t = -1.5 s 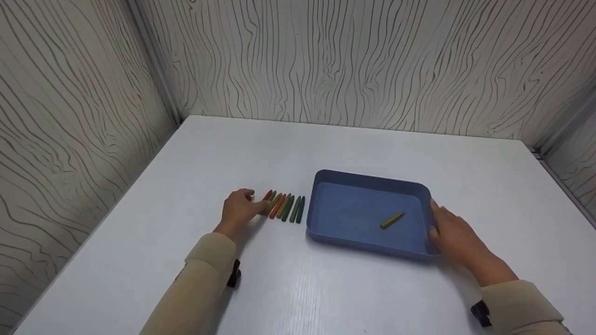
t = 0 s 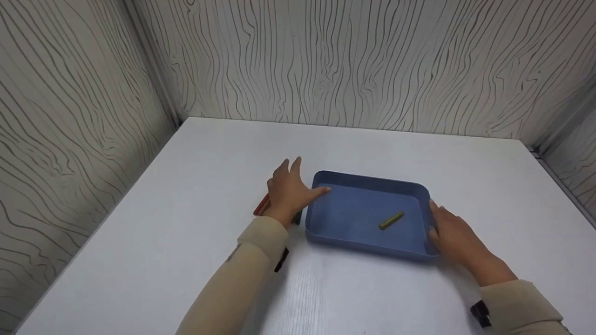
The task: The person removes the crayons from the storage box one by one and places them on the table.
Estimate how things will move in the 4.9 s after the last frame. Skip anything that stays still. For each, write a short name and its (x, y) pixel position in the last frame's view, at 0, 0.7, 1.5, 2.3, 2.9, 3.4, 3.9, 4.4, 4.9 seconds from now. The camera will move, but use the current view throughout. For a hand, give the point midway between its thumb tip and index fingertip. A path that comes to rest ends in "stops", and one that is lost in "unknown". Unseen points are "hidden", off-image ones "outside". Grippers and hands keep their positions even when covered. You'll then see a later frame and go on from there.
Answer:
olive green crayon: (391, 221) (391, 221) (391, 221) (393, 220) (394, 214) (380, 194) (333, 179) (284, 183) (260, 192)
left hand: (321, 180) (372, 197) (400, 218) (397, 226) (398, 224) (384, 206) (336, 191) (290, 194) (267, 203)

